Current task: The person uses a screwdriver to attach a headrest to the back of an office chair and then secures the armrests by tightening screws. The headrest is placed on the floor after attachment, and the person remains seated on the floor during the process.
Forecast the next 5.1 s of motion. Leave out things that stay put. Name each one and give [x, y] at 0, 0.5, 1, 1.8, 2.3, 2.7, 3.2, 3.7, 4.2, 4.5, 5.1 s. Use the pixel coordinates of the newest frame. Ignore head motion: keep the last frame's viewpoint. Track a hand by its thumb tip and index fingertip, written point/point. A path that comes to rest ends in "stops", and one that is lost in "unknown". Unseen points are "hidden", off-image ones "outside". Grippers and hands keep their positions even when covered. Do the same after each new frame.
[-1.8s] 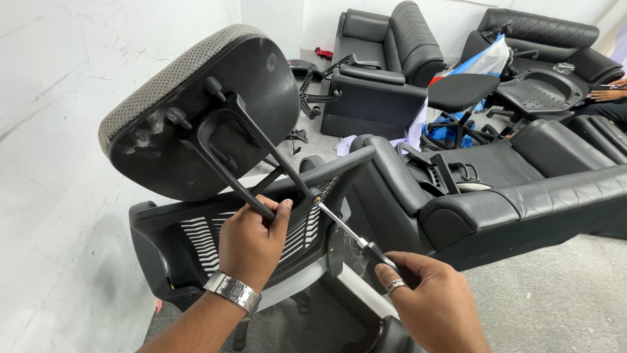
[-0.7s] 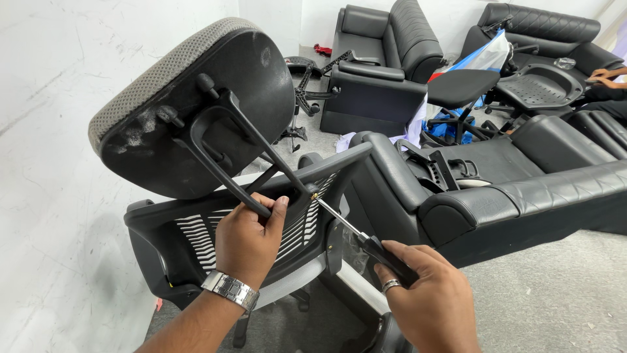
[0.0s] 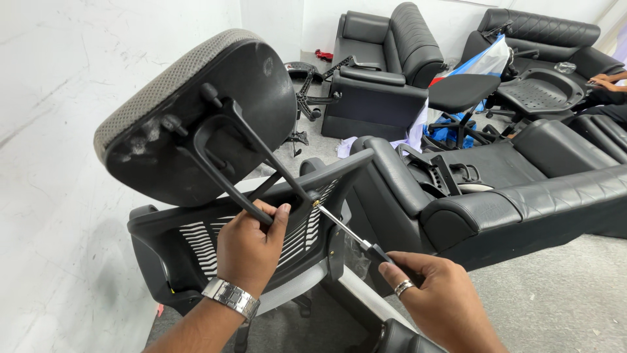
right hand: [381, 267]/[393, 265] [381, 271]/[392, 244] [377, 258]/[377, 245] [380, 271]/[382, 264] [377, 274]/[383, 253] [379, 269]/[384, 297] [378, 285]/[388, 274] [379, 268]/[384, 301] [377, 278]/[388, 264] [387, 257]/[388, 283] [379, 270]/[386, 246]

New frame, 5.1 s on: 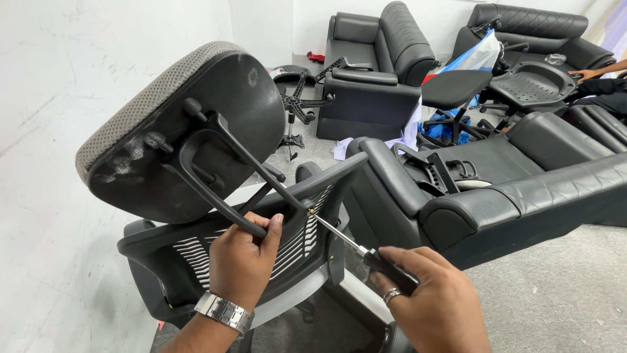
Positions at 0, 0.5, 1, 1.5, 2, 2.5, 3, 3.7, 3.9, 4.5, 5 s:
black-handled screwdriver: [366, 254] [367, 255] [365, 258] [366, 258] [364, 259] [366, 257] [365, 257] [367, 256] [367, 259] [367, 257] [390, 257]
right hand: [377, 278]/[383, 253] [382, 282]/[381, 253] [377, 272]/[375, 255] [390, 286]/[406, 256] [376, 276]/[383, 266] [390, 268]/[396, 292] [383, 287]/[386, 267] [381, 283]/[389, 266] [378, 283]/[391, 254] [376, 280]/[389, 264] [378, 277]/[386, 275]

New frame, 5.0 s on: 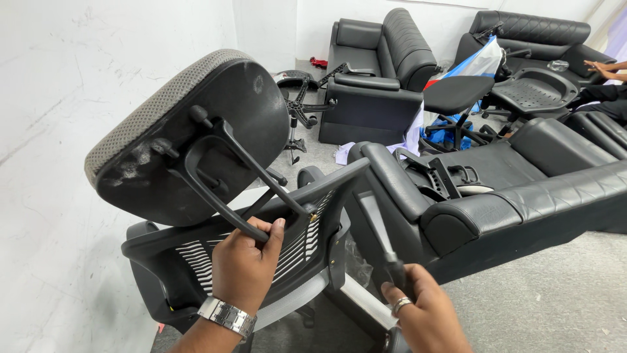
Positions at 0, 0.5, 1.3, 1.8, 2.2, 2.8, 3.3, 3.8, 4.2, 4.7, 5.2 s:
black-handled screwdriver: [391, 260] [341, 221] [342, 211] [339, 216] [337, 214] [338, 209] [338, 214] [340, 213] [335, 207] [335, 216] [334, 210]
right hand: [379, 280]/[386, 279] [317, 224]/[313, 237] [314, 222]/[312, 225] [322, 215]/[312, 228] [321, 217]/[313, 228] [315, 219]/[313, 227] [324, 219]/[312, 232] [318, 223]/[315, 230] [316, 228]/[320, 236] [319, 221]/[311, 233] [311, 225]/[316, 235]

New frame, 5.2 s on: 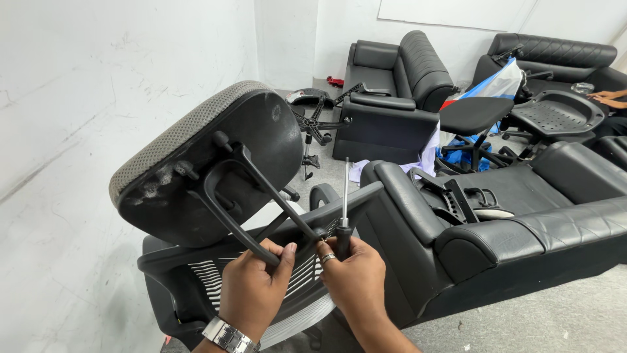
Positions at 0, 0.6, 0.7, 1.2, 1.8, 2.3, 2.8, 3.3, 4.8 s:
gray mesh headrest with black bracket: [213, 175] [214, 174] [213, 174] [213, 175] [213, 176] [211, 176] [216, 174] [215, 173] [226, 174]

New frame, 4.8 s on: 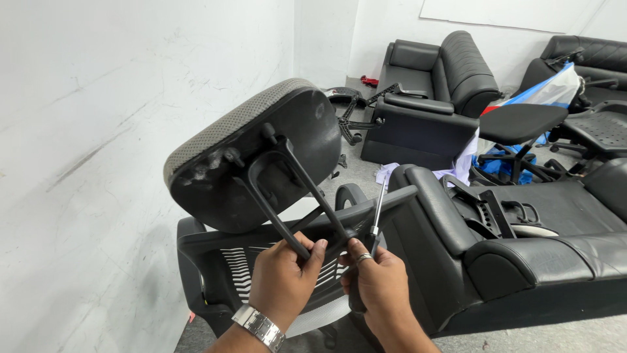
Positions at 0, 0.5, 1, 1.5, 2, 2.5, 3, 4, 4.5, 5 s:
black-handled screwdriver: [373, 236] [374, 235] [371, 238] [380, 239] [378, 239] [361, 250] [327, 248] [228, 270] [197, 280] [224, 251]
gray mesh headrest with black bracket: [259, 165] [253, 167] [252, 167] [267, 169] [269, 165] [263, 168] [218, 163] [161, 240] [171, 267] [182, 291]
brass screw: hidden hidden hidden hidden hidden hidden [292, 261] [198, 292] hidden hidden
left hand: [324, 244]/[313, 260] [322, 245]/[311, 263] [322, 245]/[311, 262] [323, 245]/[311, 262] [319, 240]/[307, 258] [287, 221]/[281, 241] [241, 224]/[234, 246] [146, 270]/[156, 264] [172, 291]/[184, 292] [165, 302]/[161, 316]
right hand: [354, 239]/[346, 250] [348, 242]/[346, 250] [353, 240]/[344, 251] [346, 250]/[349, 252] [352, 253]/[352, 256] [330, 264]/[334, 269] [296, 268]/[299, 255] [207, 300]/[207, 295] [178, 313]/[183, 315] [199, 263]/[215, 266]

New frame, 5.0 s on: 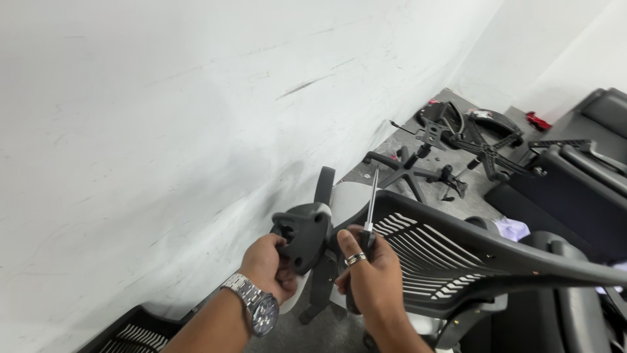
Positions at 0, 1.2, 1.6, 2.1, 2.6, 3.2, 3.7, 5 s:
black-handled screwdriver: [367, 233] [315, 247] [320, 282] [325, 318] [316, 329] [340, 343] outside outside
gray mesh headrest with black bracket: [302, 238] [283, 248] [293, 270] [300, 295] [291, 314] [308, 317] outside outside
left hand: [283, 238]/[278, 249] [268, 272]/[256, 290] [280, 298]/[261, 310] [298, 313]/[278, 331] [289, 328]/[282, 347] [313, 344]/outside outside outside
right hand: [344, 231]/[347, 239] [293, 254]/[294, 259] [300, 290]/[300, 291] [307, 326]/[307, 320] [303, 339]/[303, 334] outside/[322, 343] outside outside

